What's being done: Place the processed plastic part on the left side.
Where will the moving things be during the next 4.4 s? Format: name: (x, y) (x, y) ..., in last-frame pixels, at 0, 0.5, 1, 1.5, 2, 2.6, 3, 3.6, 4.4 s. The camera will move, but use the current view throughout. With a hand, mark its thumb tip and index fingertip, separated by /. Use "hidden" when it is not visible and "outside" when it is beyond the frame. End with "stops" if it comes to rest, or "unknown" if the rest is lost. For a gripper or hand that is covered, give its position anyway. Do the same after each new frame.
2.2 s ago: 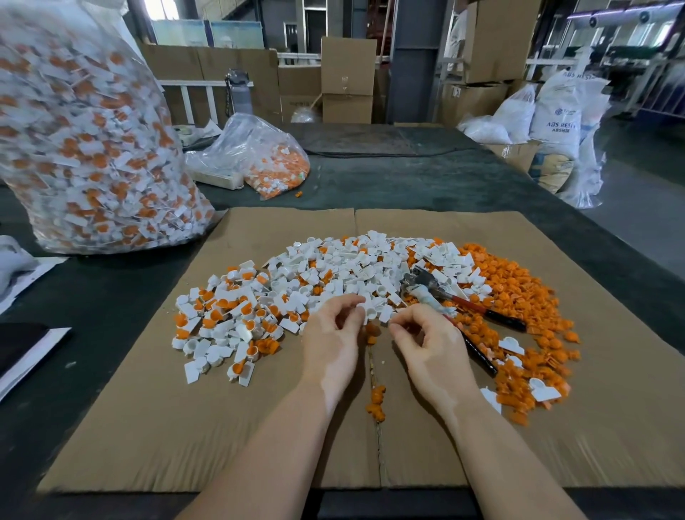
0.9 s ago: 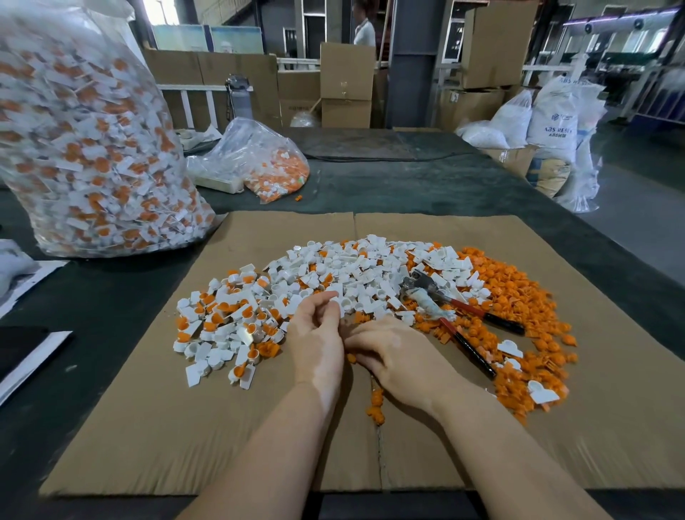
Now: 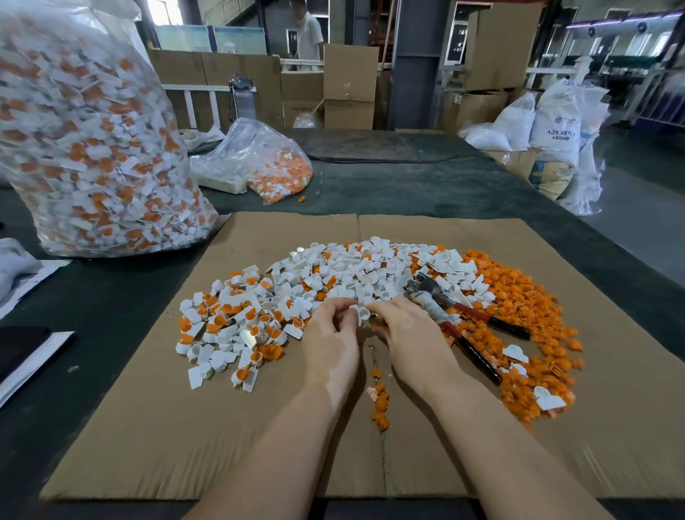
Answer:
small white plastic housing: (361, 313) (373, 319) (385, 328) (382, 327) (372, 328) (398, 327) (386, 321) (387, 329) (381, 323)
small orange plastic insert: hidden (389, 321) (393, 330) (388, 328) (384, 328) (406, 314) (405, 312) (394, 330) (387, 327)
left hand: (349, 303)/(356, 294) (372, 311)/(372, 304) (387, 321)/(391, 324) (378, 315)/(382, 315) (364, 314)/(368, 318) (395, 321)/(402, 308) (380, 314)/(385, 306) (385, 323)/(394, 323) (381, 316)/(385, 313)
right hand: (380, 325)/(364, 305) (392, 324)/(394, 324) (392, 332)/(401, 345) (390, 328)/(391, 334) (393, 327)/(400, 342) (409, 314)/(401, 319) (410, 311)/(407, 316) (393, 332)/(403, 348) (389, 330)/(381, 311)

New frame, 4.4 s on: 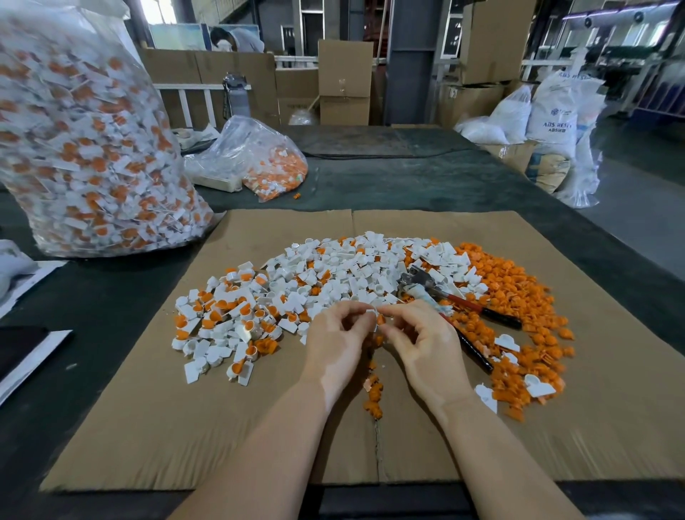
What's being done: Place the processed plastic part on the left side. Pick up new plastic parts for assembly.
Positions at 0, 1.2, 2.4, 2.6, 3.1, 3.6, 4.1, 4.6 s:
pliers with red and black handles: (442, 302) (426, 303) (406, 321) (406, 322) (441, 306) stops
small white plastic housing: (374, 315) (362, 297) (364, 295) (364, 295) (365, 298) (371, 311) (373, 321) hidden
small orange plastic insert: (380, 319) (369, 299) hidden hidden hidden hidden hidden hidden
left hand: (373, 309)/(378, 305) (365, 298)/(365, 296) (361, 295)/(361, 293) (361, 297)/(360, 295) (360, 298)/(364, 285) (366, 310)/(375, 292) (382, 324)/(383, 303) (336, 293)/(336, 287)
right hand: (382, 322)/(374, 303) (414, 296)/(428, 311) (378, 318)/(393, 326) (375, 321)/(396, 328) (413, 303)/(449, 290) (385, 323)/(379, 317) (386, 324)/(383, 319) (392, 318)/(390, 317)

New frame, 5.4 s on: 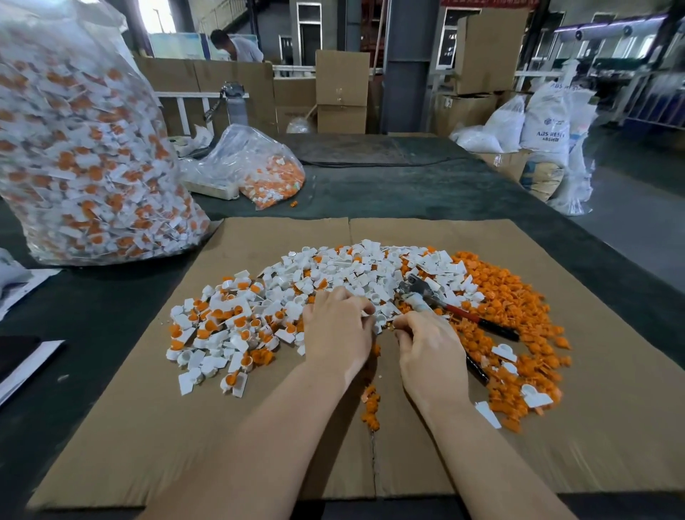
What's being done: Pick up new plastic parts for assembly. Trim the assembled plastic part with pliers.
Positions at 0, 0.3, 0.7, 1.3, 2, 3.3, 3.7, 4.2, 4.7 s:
small white plastic housing: hidden hidden hidden hidden (370, 321) (371, 321) (371, 322) (368, 310) (362, 304)
small orange plastic insert: hidden hidden hidden hidden (387, 325) (374, 326) (378, 327) (376, 314) (370, 306)
left hand: (374, 305)/(373, 297) (386, 326)/(365, 304) (363, 313)/(360, 314) (390, 320)/(380, 303) (371, 325)/(369, 308) (364, 317)/(371, 315) (374, 319)/(375, 318) (372, 310)/(371, 307) (367, 304)/(366, 303)
right hand: (403, 333)/(396, 328) (402, 332)/(396, 329) (390, 336)/(381, 330) (390, 327)/(386, 308) (388, 329)/(385, 327) (374, 336)/(375, 312) (380, 330)/(373, 311) (438, 322)/(458, 307) (427, 296)/(452, 296)

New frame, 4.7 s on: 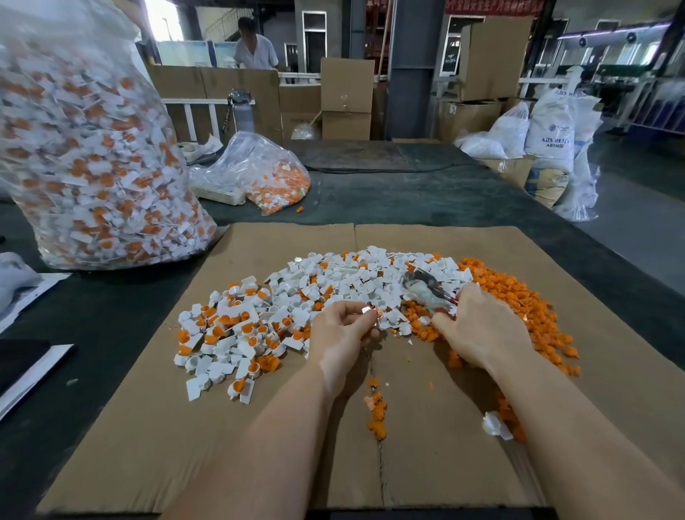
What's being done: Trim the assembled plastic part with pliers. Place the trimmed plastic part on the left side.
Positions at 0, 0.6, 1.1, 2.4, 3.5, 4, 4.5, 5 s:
pliers with red and black handles: (445, 307) (411, 338) (410, 339) (440, 321) stops
small white plastic housing: (368, 311) (367, 309) (365, 311) (379, 334) hidden hidden hidden hidden
left hand: (374, 311)/(373, 310) (363, 308)/(364, 308) (362, 310)/(362, 310) (389, 343)/(389, 313) (309, 329)/(292, 294) (353, 330)/(366, 286) (360, 319)/(369, 310) (368, 326)/(368, 310)
right hand: (434, 304)/(459, 303) (398, 340)/(405, 366) (392, 338)/(408, 350) (387, 337)/(383, 335) (398, 336)/(396, 338) (455, 319)/(445, 312) (460, 327)/(461, 323) (401, 326)/(396, 321)

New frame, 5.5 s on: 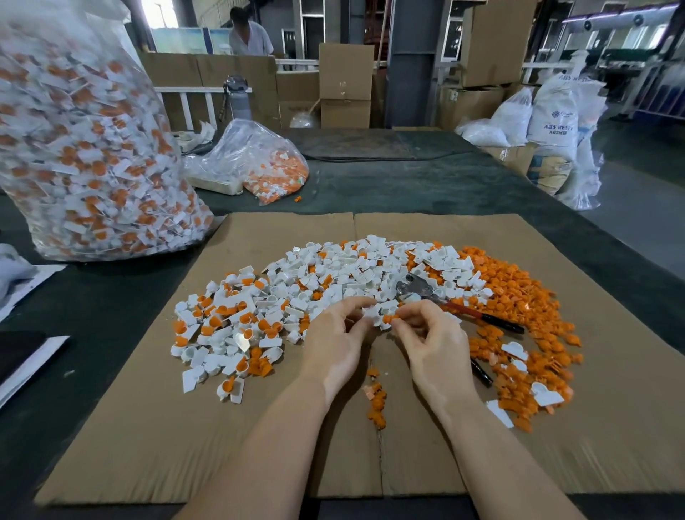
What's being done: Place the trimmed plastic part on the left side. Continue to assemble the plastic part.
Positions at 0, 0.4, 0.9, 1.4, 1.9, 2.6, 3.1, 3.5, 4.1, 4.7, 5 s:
pliers with red and black handles: (440, 310) (440, 310) (440, 310) (440, 310) (440, 310) (439, 310) (433, 298) (412, 320) (410, 326) (434, 310) (434, 306)
small white plastic housing: (371, 312) (377, 316) (382, 321) (378, 316) (378, 318) (374, 310) (368, 297) (365, 295) (363, 294) (364, 302) (372, 309)
small orange plastic insert: (387, 318) (388, 322) (388, 325) (382, 322) (385, 323) (382, 314) (374, 299) (369, 296) (366, 295) (367, 307) (374, 315)
left hand: (371, 312)/(378, 295) (375, 318)/(382, 308) (380, 321)/(385, 312) (368, 315)/(381, 302) (373, 316)/(384, 306) (380, 308)/(382, 299) (372, 297)/(370, 288) (365, 294)/(364, 286) (361, 296)/(360, 291) (358, 297)/(366, 282) (361, 303)/(376, 289)
right hand: (392, 318)/(392, 313) (392, 320)/(393, 320) (390, 324)/(393, 325) (381, 328)/(377, 301) (384, 326)/(378, 306) (424, 307)/(455, 285) (418, 296)/(438, 309) (405, 322)/(419, 350) (400, 331)/(412, 340) (418, 311)/(444, 296) (409, 306)/(418, 281)

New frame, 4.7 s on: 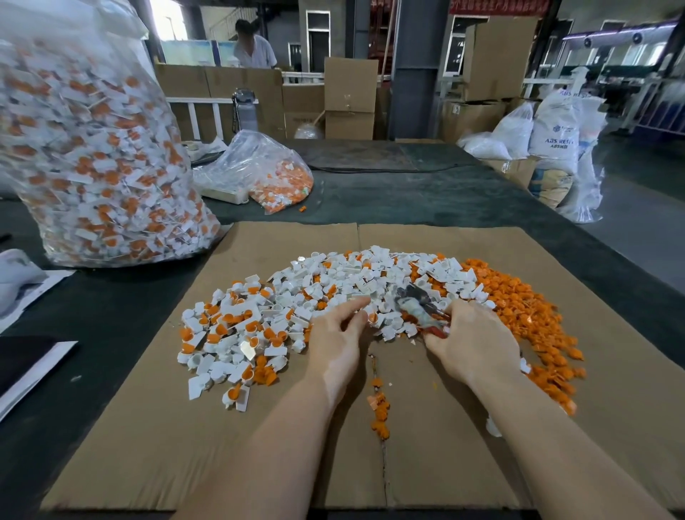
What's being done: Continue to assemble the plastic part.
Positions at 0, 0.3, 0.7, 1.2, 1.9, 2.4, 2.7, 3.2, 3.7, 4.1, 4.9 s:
small white plastic housing: (368, 312) (376, 320) (385, 333) hidden hidden hidden hidden hidden hidden hidden hidden
left hand: (363, 308)/(370, 293) (365, 314)/(380, 299) (392, 339)/(395, 313) (335, 307)/(333, 285) (342, 315)/(303, 285) (375, 324)/(388, 301) (380, 324)/(384, 317) (366, 319)/(369, 300) (368, 324)/(372, 309) (370, 322)/(368, 311) (379, 323)/(380, 327)
right hand: (421, 322)/(447, 308) (412, 317)/(422, 292) (394, 336)/(393, 335) (399, 333)/(398, 331) (412, 331)/(408, 323) (509, 349)/(466, 336) (471, 329)/(459, 326) (399, 325)/(394, 322) (400, 328)/(395, 325) (400, 329)/(396, 326) (391, 326)/(396, 331)

